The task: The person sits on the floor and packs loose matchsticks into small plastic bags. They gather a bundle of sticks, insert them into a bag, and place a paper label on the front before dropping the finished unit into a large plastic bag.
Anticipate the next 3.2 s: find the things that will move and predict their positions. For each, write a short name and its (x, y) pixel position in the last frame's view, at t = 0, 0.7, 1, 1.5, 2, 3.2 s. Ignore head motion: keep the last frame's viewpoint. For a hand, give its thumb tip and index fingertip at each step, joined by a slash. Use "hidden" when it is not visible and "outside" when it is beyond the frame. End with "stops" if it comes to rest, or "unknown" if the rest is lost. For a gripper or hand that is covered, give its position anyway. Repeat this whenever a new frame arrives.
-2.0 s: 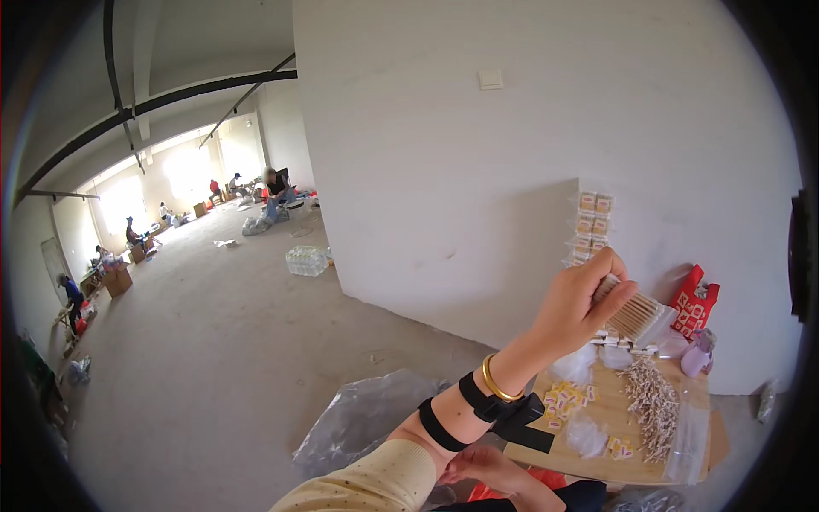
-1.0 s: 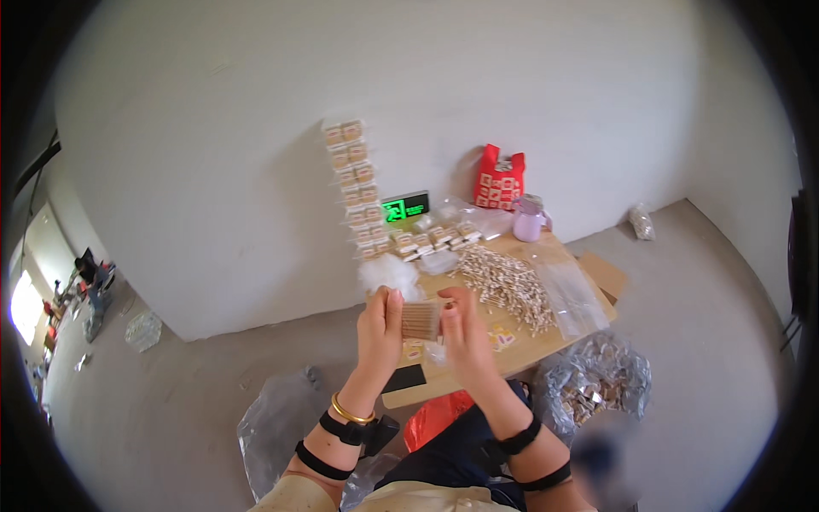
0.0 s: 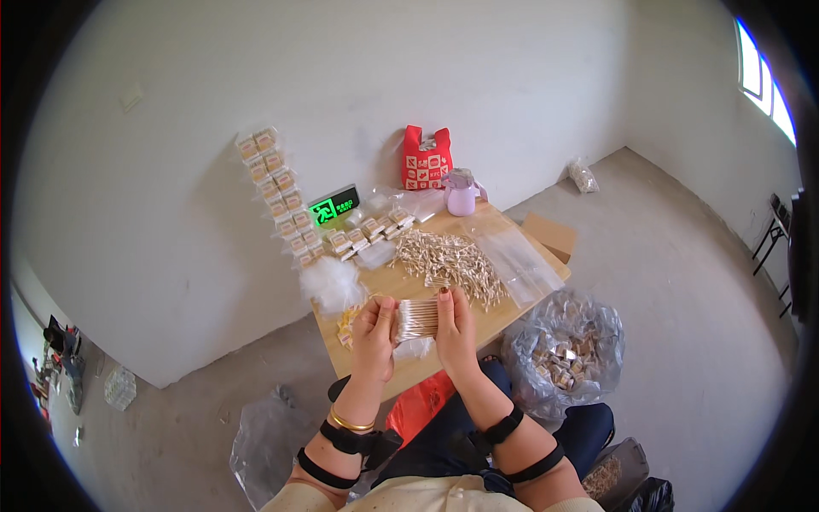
bundle of cotton swabs: (417, 319) (449, 328) (457, 329) (471, 328) (481, 326) (462, 331)
small clear plastic bag: (413, 319) (437, 330) (443, 330) (444, 327) (415, 333) (401, 331)
left hand: (388, 298)/(397, 310) (423, 313)/(423, 322) (432, 312)/(429, 319) (431, 311)/(426, 320) (406, 320)/(407, 325) (449, 331)/(451, 336)
right hand: (445, 291)/(437, 305) (476, 302)/(462, 314) (483, 306)/(471, 317) (496, 303)/(484, 311) (505, 305)/(493, 314) (481, 313)/(469, 324)

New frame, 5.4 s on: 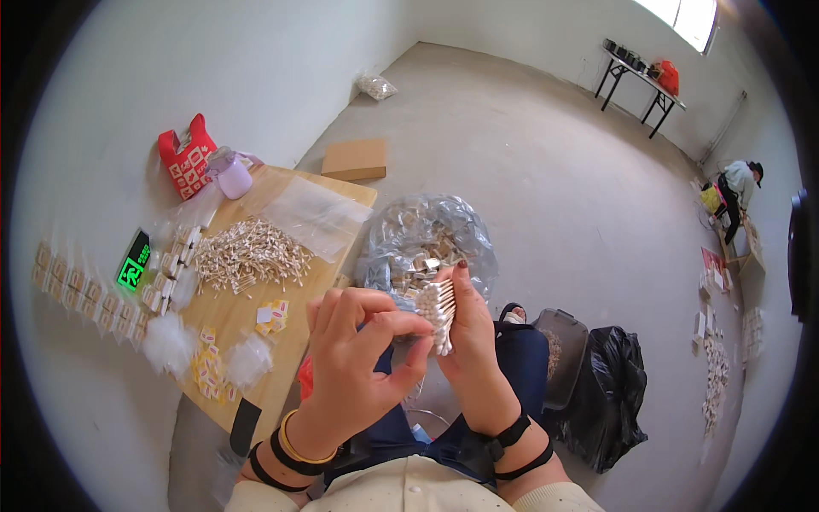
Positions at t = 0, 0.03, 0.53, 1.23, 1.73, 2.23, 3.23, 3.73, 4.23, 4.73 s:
bundle of cotton swabs: (438, 312) (441, 314) (481, 311) (484, 317) (598, 320) hidden hidden hidden hidden hidden
single cotton swab: hidden hidden hidden hidden hidden hidden hidden (430, 367) (428, 365) (443, 292)
left hand: (421, 344)/(421, 333) (424, 344)/(424, 333) (456, 333)/(462, 325) (467, 334)/(474, 325) (434, 306)/(439, 290) (434, 338)/(433, 333) (404, 249)/(407, 251) (415, 253)/(418, 256) (407, 253)/(410, 256) (439, 282)/(438, 291)
right hand: (471, 264)/(441, 281) (474, 265)/(444, 282) (517, 273)/(490, 285) (520, 282)/(493, 293) (623, 310)/(605, 311) (578, 368)/(571, 377) (434, 364)/(437, 366) (440, 369)/(443, 371) (429, 366)/(432, 369) (448, 287)/(447, 287)

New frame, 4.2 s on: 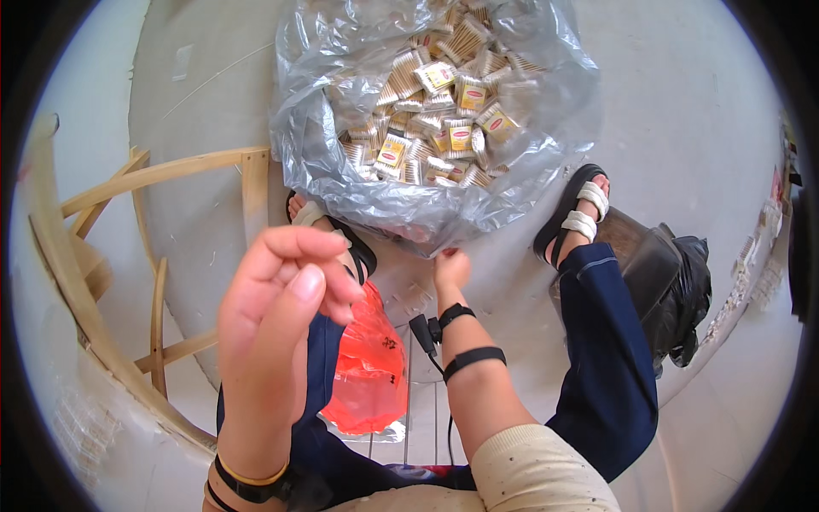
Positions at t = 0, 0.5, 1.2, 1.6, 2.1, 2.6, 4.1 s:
single cotton swab: (439, 253) (460, 494) outside outside hidden outside hidden
left hand: (314, 273)/(335, 241) (454, 479)/(450, 464) outside outside unknown
right hand: (440, 255)/(444, 256) (480, 481)/(479, 468) unknown

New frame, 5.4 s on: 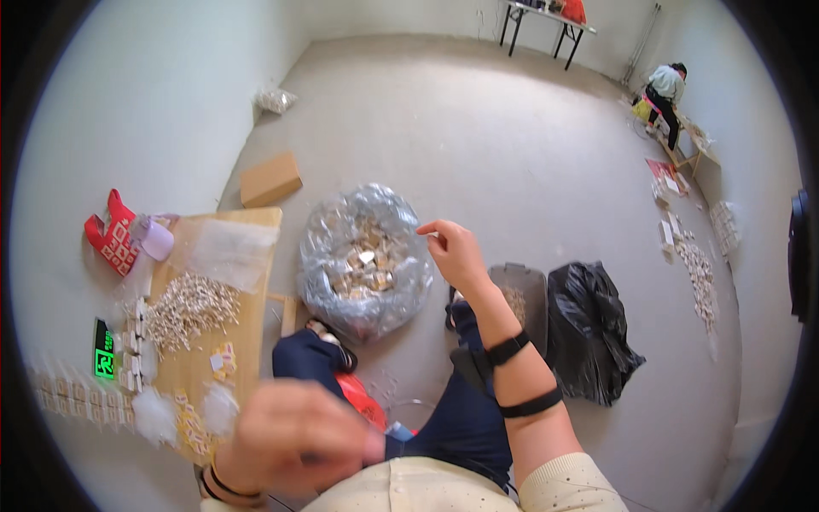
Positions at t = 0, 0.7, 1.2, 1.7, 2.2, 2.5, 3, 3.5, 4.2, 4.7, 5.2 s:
single cotton swab: (429, 234) (434, 289) (433, 294) (433, 300) (418, 299) (410, 296) (398, 292) (376, 290) hidden hidden hidden
left hand: (341, 471)/(358, 462) outside unknown
right hand: (415, 247)/(413, 239) (435, 297)/(435, 289) (433, 308)/(431, 300) (437, 305)/(436, 299) (424, 303)/(421, 297) (415, 309)/(411, 303) (399, 297)/(397, 292) (383, 292)/(380, 287) (358, 275)/(362, 265) (371, 200)/(375, 197) (377, 299)/(379, 292)

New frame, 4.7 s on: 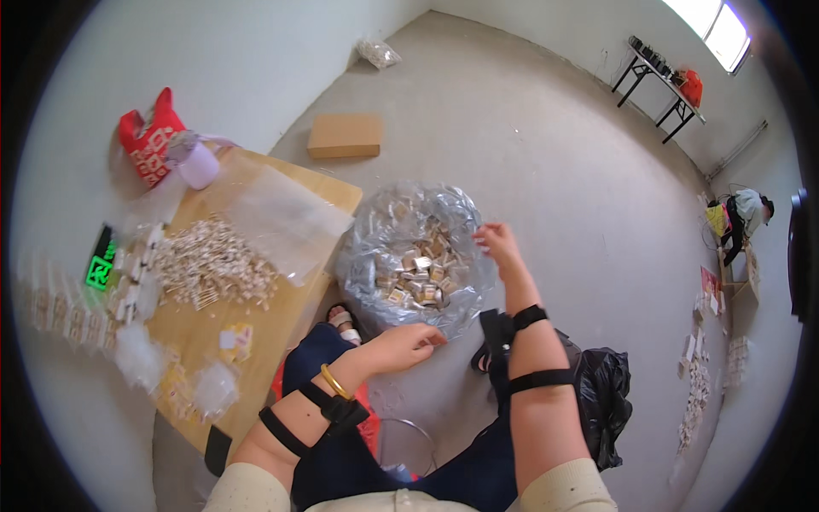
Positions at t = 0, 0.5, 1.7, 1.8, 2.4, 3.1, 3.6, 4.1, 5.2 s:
bundle of cotton swabs: hidden (432, 301) (457, 391) (462, 395) (478, 418) (478, 418) (493, 424) (490, 416) (507, 405)
small clear plastic bag: hidden (432, 301) (458, 390) (464, 393) (479, 417) (479, 417) (493, 421) (487, 413) (485, 426)
small yellow and red paper label: hidden hidden hidden hidden (484, 413) hidden hidden (513, 394) (493, 408)
left hand: (432, 348)/(441, 339) (425, 321)/(425, 313) (458, 396)/(462, 354) (462, 401)/(461, 365) (456, 428)/(450, 429) (449, 399)/(443, 396) (462, 405)/(469, 404) (471, 393)/(462, 396) (466, 398)/(460, 400)
right hand: (478, 231)/(481, 227) (423, 314)/(427, 307) (481, 391)/(482, 387) (485, 394)/(487, 390) (471, 444)/(483, 442) (535, 407)/(516, 397) (552, 408)/(521, 403) (540, 392)/(509, 397) (560, 384)/(528, 393)

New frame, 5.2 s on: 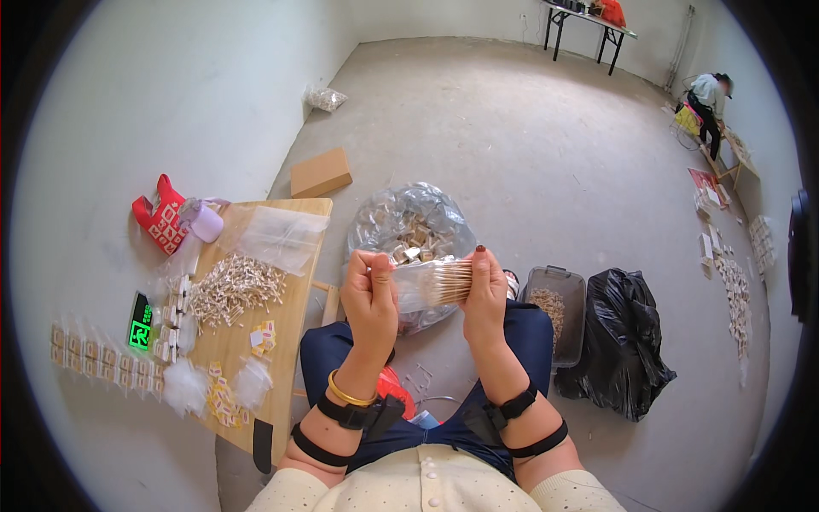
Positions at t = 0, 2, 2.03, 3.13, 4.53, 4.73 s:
small clear plastic bag: (417, 285) (365, 317) (359, 319) (244, 393) (261, 376) (267, 374)
small yellow and red paper label: (416, 268) (341, 331) (335, 334) (234, 407) hidden hidden
left hand: (383, 255)/(391, 269) (350, 317)/(349, 324) (344, 320)/(344, 327) (237, 396)/(234, 395) (286, 390)/(254, 373) (290, 387)/(257, 372)
right hand: (485, 250)/(464, 268) (381, 315)/(378, 312) (374, 318)/(372, 316) (270, 342)/(266, 335) (281, 378)/(260, 361) (288, 372)/(266, 354)

